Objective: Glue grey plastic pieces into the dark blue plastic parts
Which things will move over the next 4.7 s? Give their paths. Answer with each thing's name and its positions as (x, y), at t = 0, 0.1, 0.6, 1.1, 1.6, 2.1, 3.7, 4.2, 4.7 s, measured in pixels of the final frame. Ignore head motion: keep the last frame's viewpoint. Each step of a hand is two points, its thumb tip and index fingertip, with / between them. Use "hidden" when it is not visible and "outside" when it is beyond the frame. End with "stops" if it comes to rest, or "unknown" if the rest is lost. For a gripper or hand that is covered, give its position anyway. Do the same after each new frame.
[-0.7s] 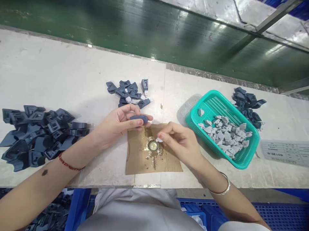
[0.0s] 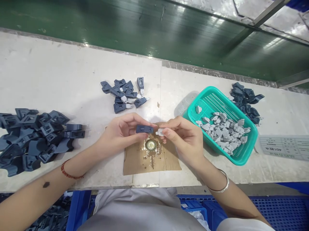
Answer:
dark blue plastic part: (144, 129) (145, 130) (145, 134) (145, 135) (141, 124) (133, 109) hidden hidden hidden
small grey plastic piece: (160, 132) (161, 130) (157, 133) (154, 133) (152, 124) (142, 109) hidden hidden hidden
bunch of assembled blue and grey parts: (124, 94) (124, 94) (124, 94) (124, 94) (124, 94) (127, 94) outside outside hidden
dark blue part with grey tip: hidden hidden hidden hidden hidden hidden (16, 62) outside outside
left hand: (149, 136)/(152, 128) (150, 136)/(151, 129) (150, 138)/(150, 135) (149, 137)/(149, 135) (143, 126)/(146, 119) (138, 114)/(141, 88) outside (18, 65)/(32, 61) outside
right hand: (160, 131)/(161, 131) (162, 129)/(162, 131) (158, 130)/(157, 134) (154, 131)/(154, 136) (159, 122)/(153, 125) (176, 116)/(168, 112) (206, 104)/(198, 100) (198, 117)/(196, 114) (193, 118)/(188, 115)

